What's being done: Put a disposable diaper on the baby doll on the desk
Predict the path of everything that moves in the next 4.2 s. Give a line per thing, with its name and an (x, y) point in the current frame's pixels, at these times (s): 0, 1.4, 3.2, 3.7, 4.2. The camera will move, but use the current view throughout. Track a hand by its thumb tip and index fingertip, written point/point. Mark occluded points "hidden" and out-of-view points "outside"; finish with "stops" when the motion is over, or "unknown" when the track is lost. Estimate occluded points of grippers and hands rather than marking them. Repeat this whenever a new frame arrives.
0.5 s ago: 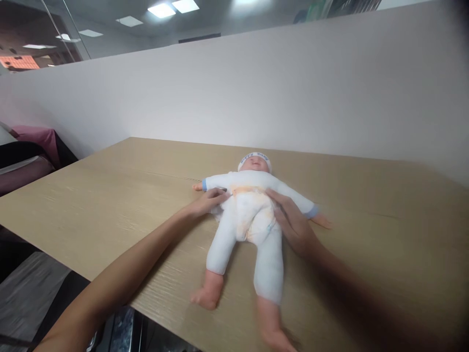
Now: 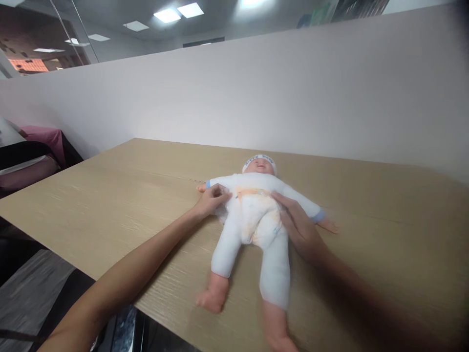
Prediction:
left hand: (234, 193)/(226, 196) (229, 193)/(220, 186) (288, 226)/(286, 208) (287, 223)/(286, 182) (286, 223)/(287, 182)
right hand: (282, 213)/(273, 195) (282, 213)/(272, 195) (308, 217)/(320, 231) (281, 194)/(292, 199) (273, 195)/(279, 199)

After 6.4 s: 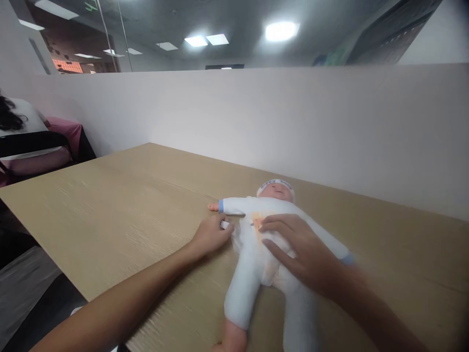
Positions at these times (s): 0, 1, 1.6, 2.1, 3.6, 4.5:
white and orange disposable diaper: (265, 250) (274, 251) (277, 251) (280, 252) (283, 255) (280, 253)
left hand: (233, 225)/(228, 229) (252, 212)/(243, 223) (261, 211)/(251, 219) (274, 215)/(266, 222) (274, 281)/(253, 273) (273, 277)/(260, 274)
right hand: (267, 240)/(262, 233) (278, 226)/(274, 214) (278, 226)/(272, 218) (278, 225)/(272, 219) (315, 319)/(303, 309) (289, 293)/(294, 284)

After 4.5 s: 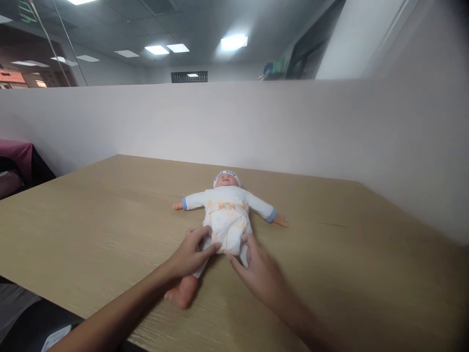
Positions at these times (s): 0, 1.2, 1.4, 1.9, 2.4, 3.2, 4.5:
left hand: (221, 244)/(214, 246) (218, 244)/(209, 238) (217, 244)/(210, 238) (219, 246)/(211, 250) (219, 247)/(214, 248) (220, 246)/(221, 245) (217, 260)/(218, 249)
right hand: (234, 253)/(238, 247) (242, 248)/(258, 242) (242, 248)/(257, 242) (243, 251)/(249, 250) (239, 257)/(239, 254) (237, 247)/(233, 244) (237, 259)/(246, 261)

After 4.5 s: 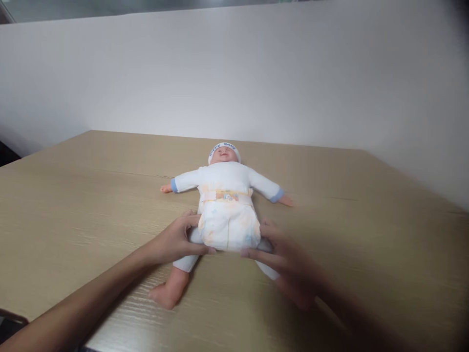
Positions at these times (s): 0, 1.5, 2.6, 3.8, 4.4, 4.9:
left hand: (216, 253)/(215, 239) (207, 217)/(216, 220) (222, 252)/(217, 238) (213, 262)/(217, 234) (218, 257)/(215, 234) (216, 256)/(215, 241)
right hand: (240, 249)/(249, 248) (250, 224)/(238, 232) (234, 248)/(238, 248) (235, 253)/(242, 251) (232, 253)/(236, 245) (232, 250)/(236, 241)

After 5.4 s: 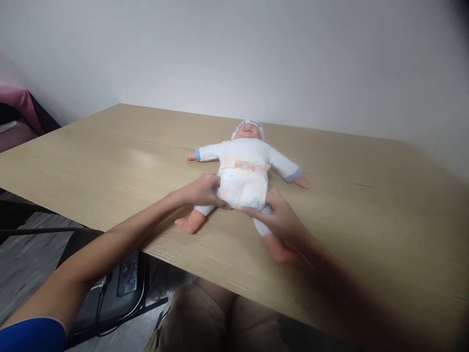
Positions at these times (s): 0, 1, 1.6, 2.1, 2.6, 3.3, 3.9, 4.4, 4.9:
left hand: (231, 208)/(231, 195) (224, 205)/(231, 195) (224, 191)/(234, 186) (224, 175)/(233, 181) (222, 174)/(220, 185) (222, 176)/(221, 185) (217, 169)/(216, 177) (209, 163)/(208, 152) (214, 157)/(215, 149)
right hand: (243, 207)/(247, 202) (248, 209)/(248, 201) (253, 208)/(250, 198) (269, 182)/(254, 189) unknown

